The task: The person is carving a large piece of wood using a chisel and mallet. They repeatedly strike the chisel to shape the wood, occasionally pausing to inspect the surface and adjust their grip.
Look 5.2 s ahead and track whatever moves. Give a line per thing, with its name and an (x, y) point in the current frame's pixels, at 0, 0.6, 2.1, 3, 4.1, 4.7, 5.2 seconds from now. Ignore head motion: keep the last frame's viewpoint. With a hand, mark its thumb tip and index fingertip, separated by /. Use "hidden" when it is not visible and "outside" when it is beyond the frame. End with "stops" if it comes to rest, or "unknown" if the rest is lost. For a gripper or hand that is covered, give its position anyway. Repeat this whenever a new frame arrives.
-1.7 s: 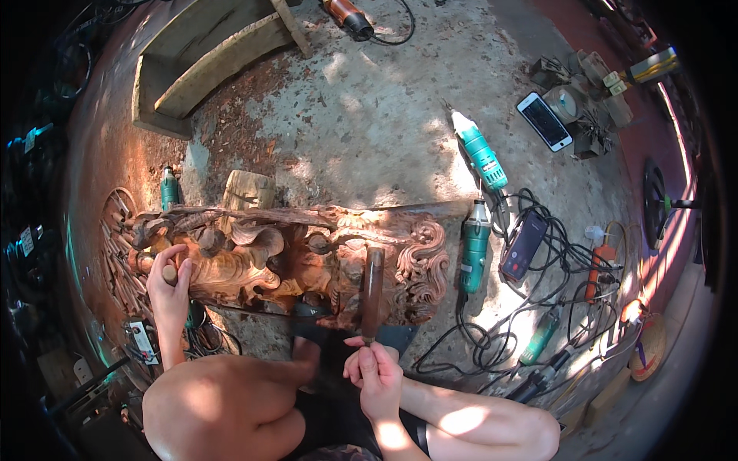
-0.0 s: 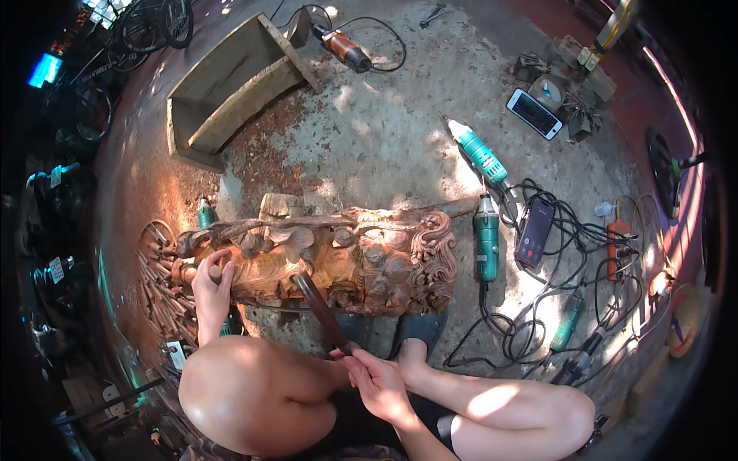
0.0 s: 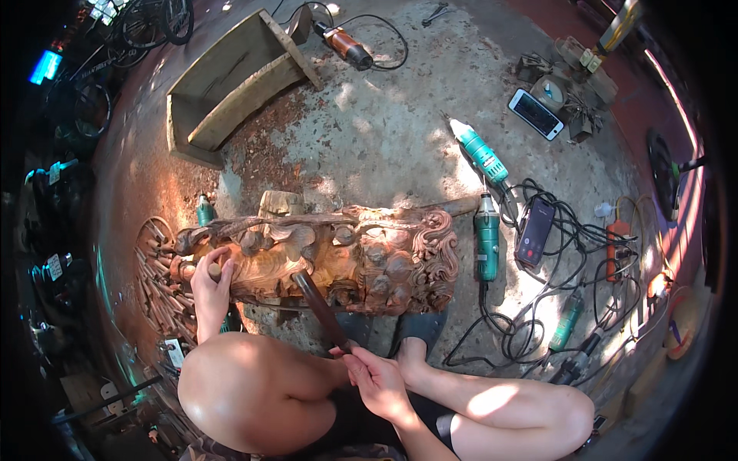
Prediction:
wide flat chisel with dark wooden handle: (325, 317) (330, 309) (332, 338) (370, 310) (405, 284) (306, 327) (279, 295)
small chisel with round wooden handle: (214, 270) (217, 265) (222, 266) (222, 267) (218, 267) (249, 301) hidden
left hand: (229, 261)/(224, 251) (232, 256)/(226, 247) (234, 257)/(227, 247) (233, 258)/(228, 247) (231, 258)/(227, 246) (276, 299)/(284, 291) (231, 273)/(240, 268)
right hand: (346, 359)/(336, 348) (345, 349)/(336, 338) (357, 368)/(350, 358) (379, 350)/(367, 341) (405, 328)/(391, 321) (333, 355)/(332, 341) (628, 377)/(652, 355)

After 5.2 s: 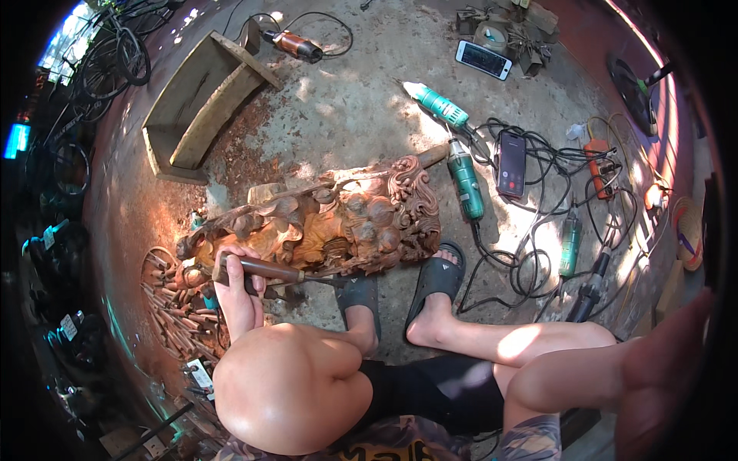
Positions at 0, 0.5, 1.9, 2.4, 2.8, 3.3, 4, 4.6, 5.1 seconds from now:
wide flat chisel with dark wooden handle: (277, 271) (277, 283) (344, 279) (344, 281) (247, 208) (259, 199) (264, 187) stops
left hand: (228, 257)/(236, 253) (240, 267)/(245, 268) (167, 295)/(164, 287) (327, 266)/(343, 262) (214, 194)/(225, 179) (230, 188)/(237, 179) (239, 180)/(245, 180) stops
right hand: (646, 269)/(663, 242) (517, 284)/(545, 220) (354, 313)/(343, 302) (369, 315)/(359, 300) (423, 289)/(424, 284) (439, 270)/(444, 269) (443, 269)/(448, 271) (599, 302)/(602, 274) (408, 334)/(405, 319)

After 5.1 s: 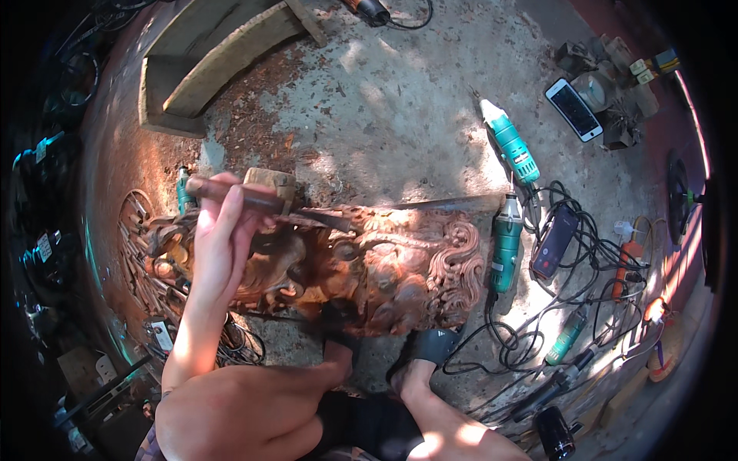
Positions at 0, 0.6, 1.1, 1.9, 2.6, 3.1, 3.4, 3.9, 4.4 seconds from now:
wide flat chisel with dark wooden handle: (265, 203) (261, 219) (275, 198) (274, 195) (260, 207) (265, 205) (267, 201) (179, 300) (166, 281)
left hand: (229, 189)/(236, 179) (218, 200)/(229, 188) (240, 183)/(249, 173) (240, 183)/(247, 171) (217, 193)/(230, 178) (228, 195)/(238, 177) (227, 190)/(240, 173) (147, 282)/(166, 274) (189, 296)/(186, 288)
right hand: (383, 364)/(385, 347) (392, 352)/(390, 338) (442, 369)/(438, 356) (435, 362)/(431, 346) (416, 361)/(411, 339) (419, 355)/(416, 336) (420, 352)/(418, 335) (420, 345)/(425, 335) (427, 334)/(429, 325)

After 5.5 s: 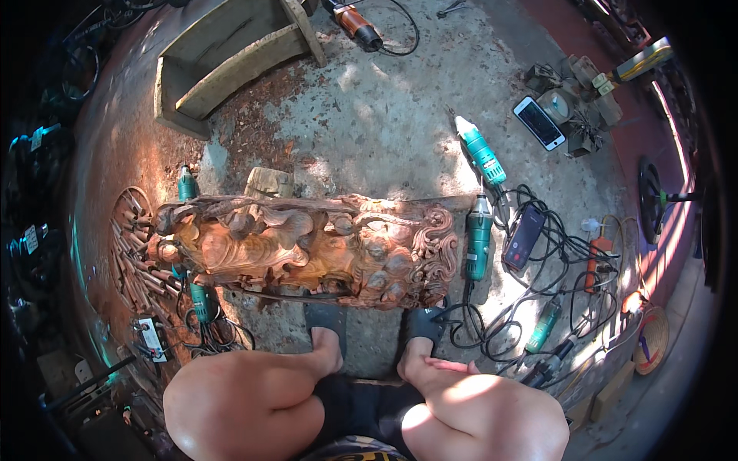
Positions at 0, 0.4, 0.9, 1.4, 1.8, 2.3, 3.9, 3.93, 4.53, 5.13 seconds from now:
left hand: (271, 381)/(269, 336) (276, 390)/(276, 350) (242, 419)/(257, 395) (248, 418)/(267, 397) (249, 420)/(271, 399) (250, 406)/(266, 392) (187, 318)/(184, 308) (179, 306)/(172, 297) (169, 279)/(167, 268) (157, 281)/(159, 277)
right hand: (436, 406)/(437, 374) (408, 351)/(401, 339) (416, 349)/(408, 336) (417, 333)/(411, 325) (419, 332)/(414, 324) (411, 331)/(406, 323) (476, 295)/(471, 276) (476, 299)/(471, 280) (490, 316)/(491, 299) (587, 321)/(588, 297)

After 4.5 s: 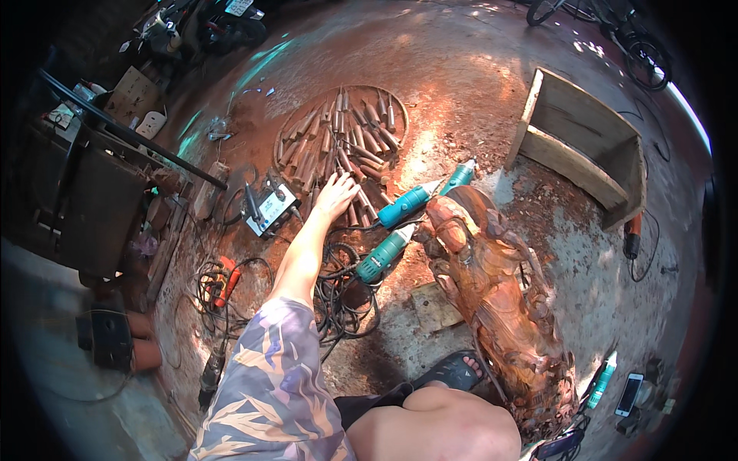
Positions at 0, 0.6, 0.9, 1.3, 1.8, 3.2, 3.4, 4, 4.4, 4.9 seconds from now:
wide flat chisel with dark wooden handle: hidden hidden (363, 157) (539, 367) (557, 460) (554, 433) (551, 430) (531, 443) (542, 446) outside
narrow chisel with wooden handle: hidden hidden hidden hidden hidden hidden hidden (304, 194) (308, 152) (548, 415)
left hand: (349, 196)/(357, 187) (332, 180)/(338, 180) (356, 158)/(354, 148) (537, 380)/(557, 355) (538, 443)/(556, 438) (350, 215)/(360, 210) (346, 209)/(353, 204) (308, 202)/(296, 202) (300, 133)/(305, 124) (546, 446)/(565, 439)
right hand: outside outside outside (492, 430)/(523, 411) outside/(531, 456) (517, 453)/(510, 443) (498, 452)/(492, 445) (499, 456)/(490, 452) (512, 456)/(507, 449) outside

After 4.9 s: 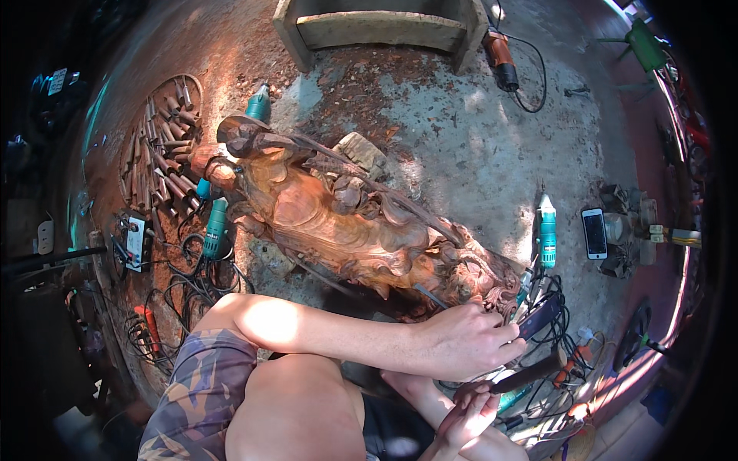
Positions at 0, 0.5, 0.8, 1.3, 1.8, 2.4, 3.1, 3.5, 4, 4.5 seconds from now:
wide flat chisel with dark wooden handle: (525, 376) (566, 356) (599, 349) (603, 288) (559, 278) (555, 295) (531, 285) (600, 306) (631, 281) (547, 268)
narrow chisel with wooden handle: (467, 317) (461, 301) (471, 293) (474, 269) (476, 272) (480, 274) (458, 271) (442, 288) (447, 268) (447, 266)
left hand: (488, 357)/(511, 339) (492, 337)/(514, 316) (495, 322)/(503, 289) (503, 290)/(496, 263) (504, 293)/(495, 263) (502, 296)/(500, 264) (489, 294)/(490, 270) (476, 315)/(484, 277) (483, 285)/(473, 257) (483, 286)/(472, 254)
right hand: (484, 391)/(472, 385) (533, 378)/(520, 374) (563, 376)/(547, 373) (566, 329)/(547, 334) (551, 323)/(536, 330) (536, 325)/(518, 345) (534, 326)/(521, 329) (570, 347)/(552, 348) (559, 320)/(540, 333) (551, 312)/(534, 332)

